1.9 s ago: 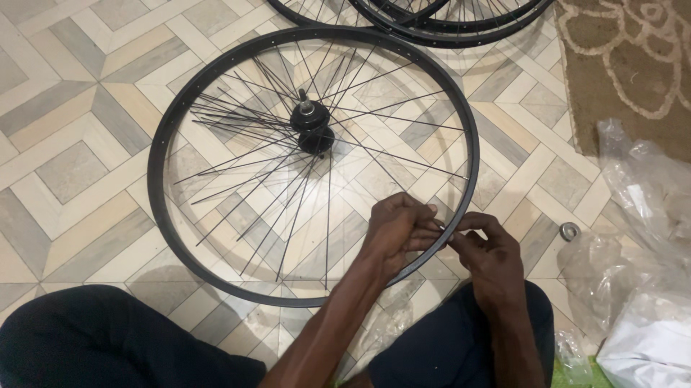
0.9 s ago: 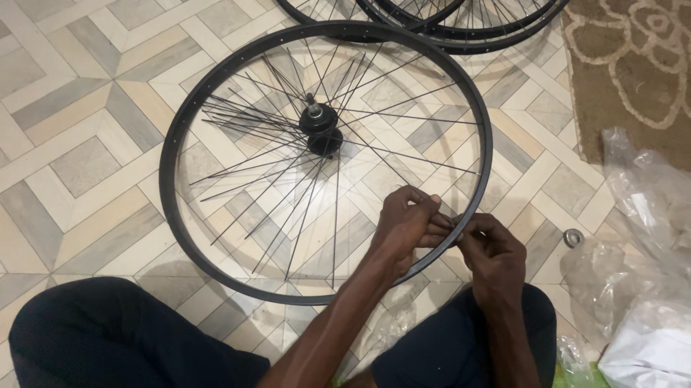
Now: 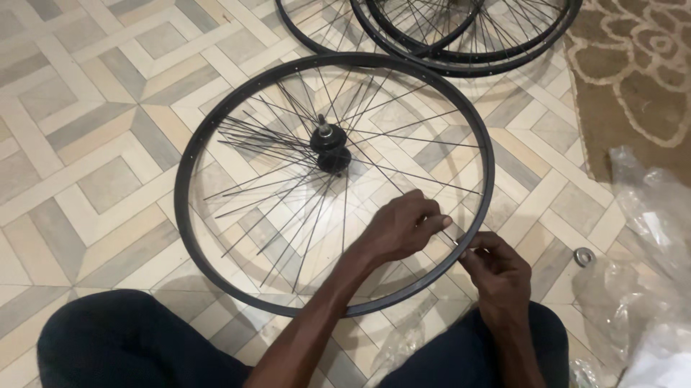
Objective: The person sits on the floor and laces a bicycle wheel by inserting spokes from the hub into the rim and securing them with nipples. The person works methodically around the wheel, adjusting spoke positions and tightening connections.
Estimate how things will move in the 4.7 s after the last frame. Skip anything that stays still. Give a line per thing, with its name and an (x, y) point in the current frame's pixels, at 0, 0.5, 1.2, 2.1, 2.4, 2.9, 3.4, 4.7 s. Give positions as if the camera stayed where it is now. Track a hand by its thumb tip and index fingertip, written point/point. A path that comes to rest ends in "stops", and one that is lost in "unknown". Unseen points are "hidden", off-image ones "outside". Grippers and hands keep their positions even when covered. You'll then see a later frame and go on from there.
black bicycle wheel with hub and partly laced spokes: (335, 177) (341, 180) (337, 179) (341, 178) (341, 178) (343, 180) stops
left hand: (448, 221)/(433, 227) (461, 239)/(460, 219) (462, 233)/(471, 206) (467, 242)/(480, 199) (466, 242)/(475, 199) (350, 213)/(328, 171) (390, 208)/(367, 205) (315, 180)/(319, 171)
right hand: (463, 251)/(464, 242) (467, 252)/(470, 242) (465, 257)/(469, 246) (467, 256)/(473, 245) (467, 255)/(470, 247) (473, 258)/(470, 250) (497, 260)/(479, 242) (467, 237)/(484, 221)

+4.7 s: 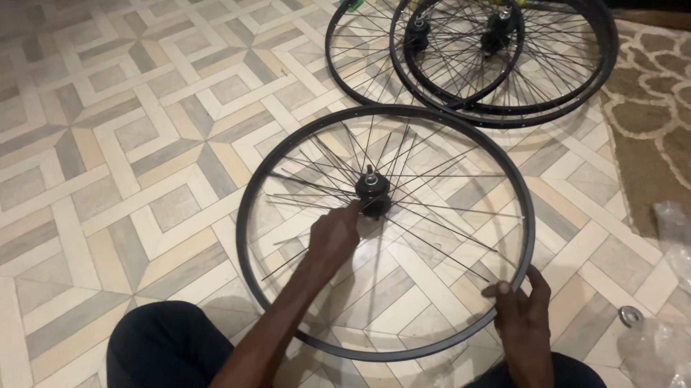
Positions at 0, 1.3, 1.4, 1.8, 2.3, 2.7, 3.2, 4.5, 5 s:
black bicycle wheel with hub and partly laced spokes: (383, 221) (385, 220) (385, 220) (376, 223) (372, 224) (368, 221) stops
left hand: (352, 216)/(356, 209) (406, 226)/(402, 221) (423, 241)/(417, 224) (456, 253)/(422, 233) (498, 287)/(496, 283) (491, 278)/(494, 273) (494, 283)/(488, 276) stops
right hand: (501, 284)/(519, 269) (510, 282)/(509, 263) (510, 281)/(509, 261) (521, 278)/(511, 262) (521, 302)/(516, 288) (544, 299)/(537, 296) (531, 302)/(530, 295) (528, 307)/(531, 298) (527, 311)/(532, 302)

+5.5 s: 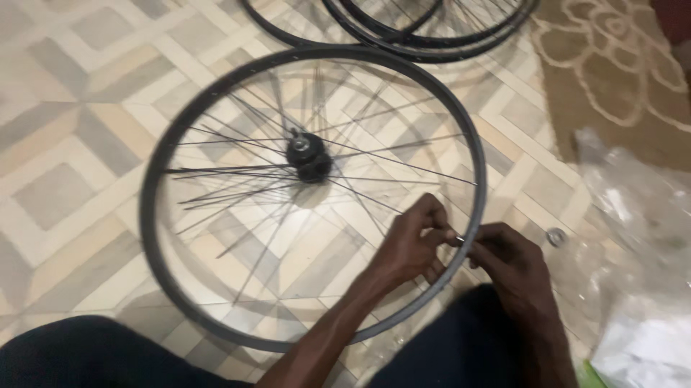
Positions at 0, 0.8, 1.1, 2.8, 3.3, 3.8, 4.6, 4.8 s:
black bicycle wheel with hub and partly laced spokes: (313, 190) (317, 189) (316, 190) (344, 173) (348, 165) (345, 168) (309, 183) (313, 184)
left hand: (451, 232)/(441, 223) (455, 239)/(458, 208) (448, 230)/(431, 242) (210, 62)/(204, 67) (218, 57)/(221, 68) (217, 64)/(200, 82) (318, 151)/(318, 127) (425, 293)/(423, 243)
right hand: (471, 246)/(469, 240) (459, 256)/(460, 247) (459, 258)/(460, 249) (466, 238)/(469, 238) unknown

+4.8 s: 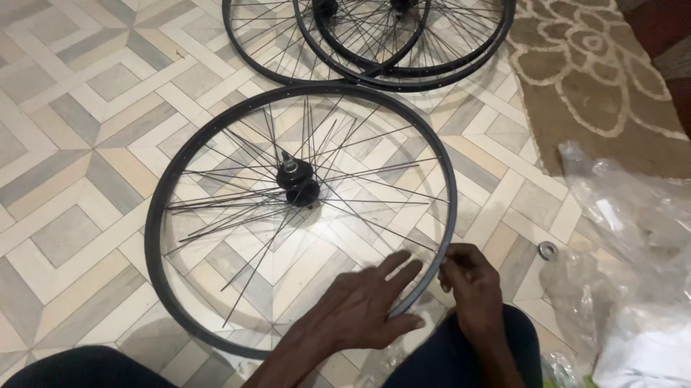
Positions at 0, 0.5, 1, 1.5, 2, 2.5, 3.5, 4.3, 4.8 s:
left hand: (411, 313)/(408, 264) (440, 276)/(432, 268) (428, 242)/(433, 239) (426, 243)/(432, 233) (428, 242)/(433, 235) (427, 243)/(426, 238) (434, 252)/(427, 240) (443, 249)/(449, 214) (433, 251)/(424, 259)
right hand: (443, 261)/(442, 254) (476, 263)/(469, 255) (465, 260)/(458, 253) (448, 263)/(451, 257) (450, 265)/(461, 262) (447, 265)/(455, 260) (444, 264)/(445, 256) stops

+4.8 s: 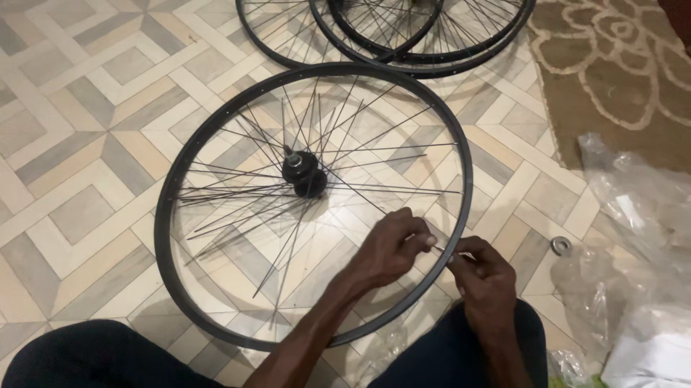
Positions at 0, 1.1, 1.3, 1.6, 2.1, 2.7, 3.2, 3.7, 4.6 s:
left hand: (434, 238)/(424, 247) (445, 243)/(448, 226) (443, 234)/(449, 214) (443, 233)/(450, 206) (448, 239)/(453, 194) (347, 229)/(343, 201) (325, 227)/(309, 208) (356, 219)/(341, 219) (391, 226)/(396, 216)
right hand: (449, 256)/(450, 249) (453, 252)/(454, 246) (452, 255)/(455, 245) (451, 255)/(455, 246) (450, 257)/(454, 247) (468, 249)/(458, 247) (489, 259)/(464, 239) (494, 259)/(464, 239) (458, 249)/(461, 228)

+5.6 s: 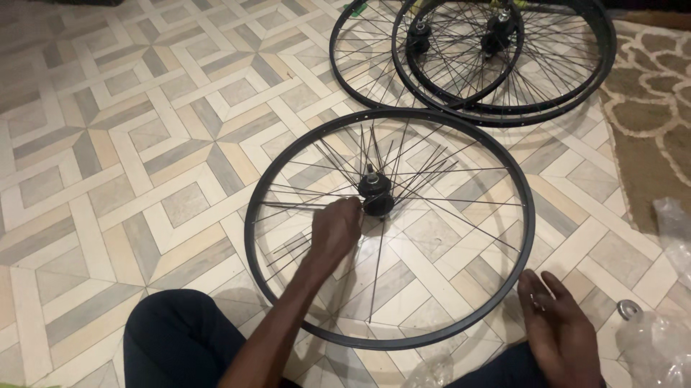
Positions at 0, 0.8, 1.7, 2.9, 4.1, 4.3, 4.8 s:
left hand: (359, 210)/(356, 209) (409, 224)/(405, 221) (461, 260)/(450, 250) (492, 278)/(498, 277) stops
right hand: (538, 298)/(531, 280) (540, 292)/(532, 279) (533, 287)/(526, 279) (518, 302)/(520, 293) stops

